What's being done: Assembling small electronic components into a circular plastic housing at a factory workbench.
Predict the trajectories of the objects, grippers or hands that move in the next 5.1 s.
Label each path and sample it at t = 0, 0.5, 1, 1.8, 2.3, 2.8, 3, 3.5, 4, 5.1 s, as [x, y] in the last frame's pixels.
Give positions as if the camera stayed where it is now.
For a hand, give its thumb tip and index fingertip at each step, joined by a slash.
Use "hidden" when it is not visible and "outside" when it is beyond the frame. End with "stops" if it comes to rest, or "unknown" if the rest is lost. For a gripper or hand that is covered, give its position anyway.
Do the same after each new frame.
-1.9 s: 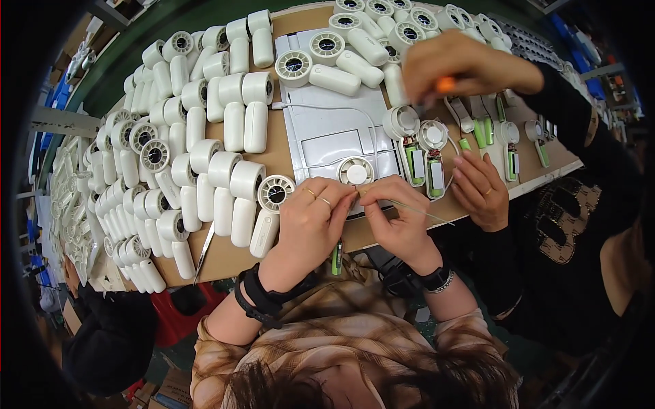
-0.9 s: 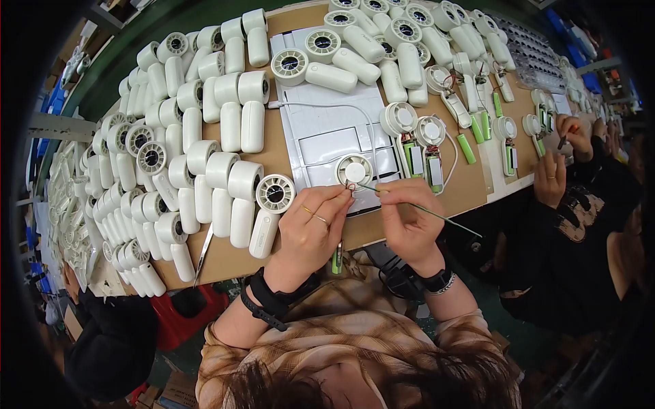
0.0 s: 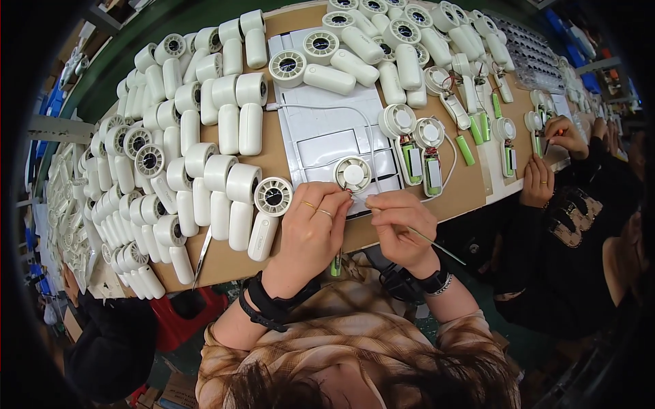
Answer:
right hand: [375, 212]/[379, 215] [375, 211]/[377, 216] [369, 213]/[371, 216] [378, 215]/[378, 219] [381, 210]/[385, 214] [373, 212]/[374, 215] [374, 210]/[372, 213] [380, 214]/[379, 219] [377, 213]/[375, 217] [369, 203]/[365, 203]

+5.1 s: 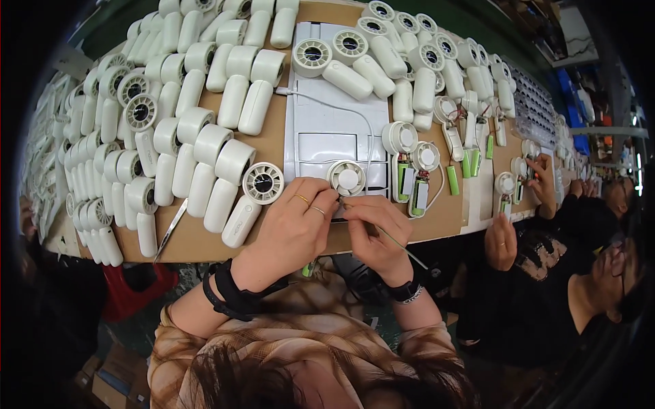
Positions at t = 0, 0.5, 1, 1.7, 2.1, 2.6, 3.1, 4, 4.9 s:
open white handheld fan housing: [345, 185] [339, 186] [333, 194] [335, 193] [329, 191] [327, 191] [304, 216] [257, 172] [273, 176]
thin green stick tool: [385, 233] [387, 241] [401, 249] [386, 224] [362, 166] stops
green battery with wired circuit board: [308, 269] [310, 265] [313, 264] [311, 268] [314, 263] hidden hidden [316, 223] [325, 235]
left hand: [328, 206]/[337, 195] [323, 205]/[327, 189] [327, 222]/[318, 184] [334, 216]/[327, 173] [333, 216]/[315, 165] [333, 221]/[306, 170] [309, 212]/[323, 232] [265, 190]/[288, 174] [282, 190]/[295, 167]
right hand: [354, 210]/[352, 210] [355, 215]/[354, 216] [373, 224]/[373, 227] [377, 206]/[369, 199] [382, 185]/[371, 169] [345, 190]/[337, 141] [325, 214]/[311, 148] [319, 231]/[308, 195] [329, 214]/[297, 199]

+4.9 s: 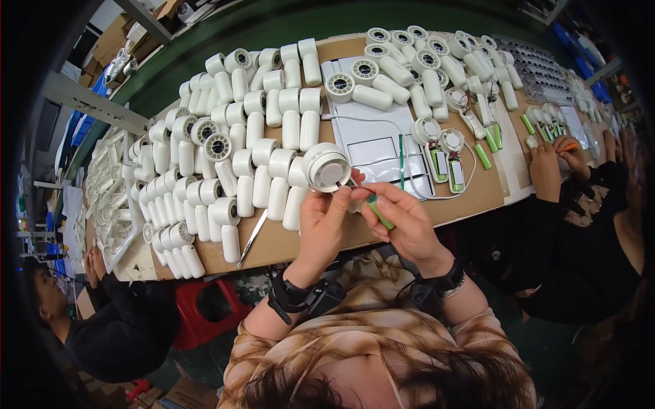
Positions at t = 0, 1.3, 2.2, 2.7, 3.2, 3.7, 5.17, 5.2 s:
open white handheld fan housing: [333, 176] [366, 181] [372, 182] [368, 183] [369, 181] [372, 181] [363, 185] [363, 186]
green battery with wired circuit board: [381, 214] [391, 205] [404, 198] [409, 204] [413, 210] [414, 213] [388, 203] [388, 202]
left hand: [341, 183]/[348, 168] [381, 188]/[367, 172] [378, 186]/[369, 169] [381, 187]/[368, 170] [380, 184]/[368, 169] [383, 187]/[372, 170] [376, 189]/[366, 173] [376, 190]/[363, 173]
right hand: [379, 195]/[354, 190] [394, 207]/[391, 181] [402, 201]/[390, 190] [393, 209]/[389, 196] [393, 203]/[398, 192] [394, 203]/[396, 191] [388, 211]/[390, 188] [388, 210]/[390, 188]

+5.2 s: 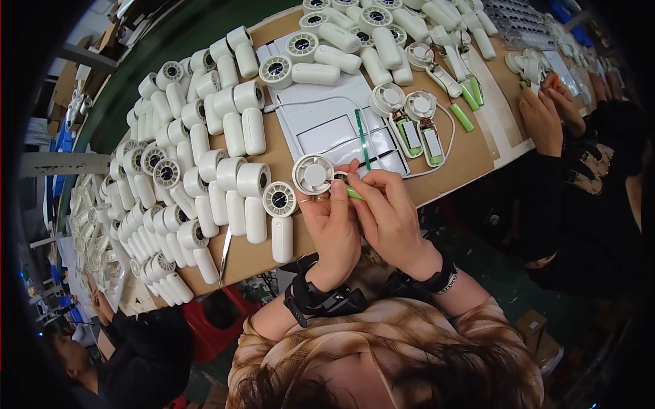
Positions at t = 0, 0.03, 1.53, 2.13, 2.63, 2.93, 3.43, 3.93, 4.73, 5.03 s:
open white handheld fan housing: [322, 178] [322, 178] [326, 191] [325, 192] [333, 184] [336, 188] [339, 181] [337, 176] [339, 193] [329, 194]
green battery with wired circuit board: [355, 192] [355, 192] [359, 208] [356, 209] [353, 212] [349, 215] [347, 216] [347, 210] [351, 229] [341, 221]
left hand: [337, 180]/[324, 163] [337, 181]/[321, 163] [346, 200]/[321, 168] [345, 204]/[323, 172] [348, 199]/[341, 166] [354, 210]/[342, 170] [350, 198]/[344, 163] [345, 189]/[346, 159] [352, 213]/[347, 177] [347, 221]/[334, 176]
right hand: [357, 201]/[353, 176] [357, 200]/[353, 176] [372, 222]/[366, 183] [366, 221]/[358, 197] [359, 235]/[348, 203] [357, 244]/[346, 212] [348, 238]/[359, 192] [346, 238]/[354, 215] [352, 252]/[359, 202] [344, 252]/[339, 177]

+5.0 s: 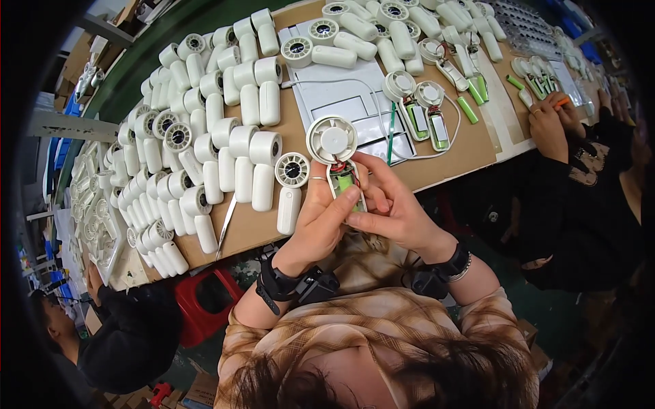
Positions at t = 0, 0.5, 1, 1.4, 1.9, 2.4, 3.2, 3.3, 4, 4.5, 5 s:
open white handheld fan housing: [340, 165] [313, 161] [312, 160] [304, 158] [301, 162] [283, 192] [337, 145] [335, 145] [289, 155] [296, 164] [299, 165]
green battery with wired circuit board: [349, 192] [330, 190] [329, 194] [324, 196] [314, 199] [292, 231] [345, 177] [342, 177] [294, 198] [298, 210] [299, 206]
white-backed black foam pad: hidden hidden hidden hidden hidden hidden hidden [373, 94] [390, 123] [312, 224] [310, 212]
left hand: [356, 189]/[346, 147] [327, 175]/[324, 146] [324, 177]/[315, 138] [317, 172]/[310, 135] [305, 172]/[301, 148] [292, 209]/[293, 179] [347, 158]/[347, 136] [344, 158]/[344, 136] [255, 161]/[318, 165] [218, 175]/[312, 129] [227, 175]/[318, 131]
right hand: [349, 224]/[349, 153] [346, 207]/[339, 169] [344, 214]/[334, 175] [342, 216]/[333, 176] [342, 218]/[334, 184] [361, 105]/[378, 96] [361, 104]/[371, 96] [365, 104]/[372, 94] [402, 124]/[402, 104] [334, 211]/[320, 195] [321, 198]/[312, 192]

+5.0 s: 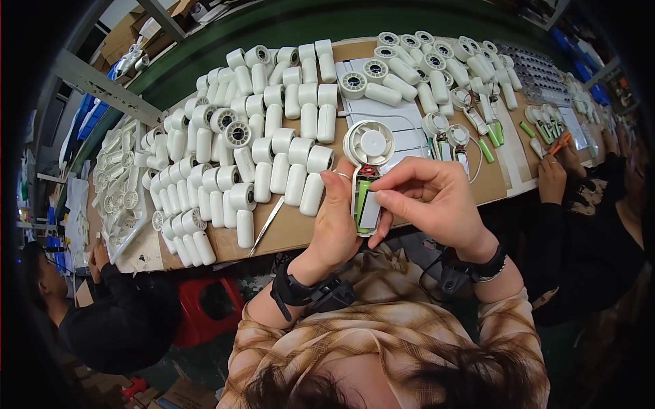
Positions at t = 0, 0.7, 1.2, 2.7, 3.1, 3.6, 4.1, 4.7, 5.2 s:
open white handheld fan housing: [367, 171] [368, 182] [362, 181] [343, 187] [344, 188] [346, 198] [348, 184] [357, 180] [414, 175]
green battery with wired circuit board: [362, 203] [366, 215] [360, 215] [354, 221] [354, 221] [357, 223] [357, 217] [368, 209] [419, 200]
white-backed black foam pad: [370, 210] [369, 225] [358, 218] [357, 228] [357, 228] [364, 233] [357, 224] [371, 216] [421, 207]
left hand: [315, 164]/[379, 149] [372, 197]/[378, 157] [362, 196]/[371, 155] [350, 205]/[342, 155] [353, 209]/[342, 154] [361, 220]/[332, 162] [351, 202]/[348, 154] [365, 196]/[356, 155] [415, 200]/[406, 161]
right hand: [382, 198]/[374, 194] [382, 200]/[384, 184] [414, 218]/[406, 198] [392, 299]/[370, 207] [394, 307]/[368, 214] [405, 303]/[372, 222] [384, 289]/[371, 209] [372, 234]/[369, 205] [425, 210]/[414, 198]

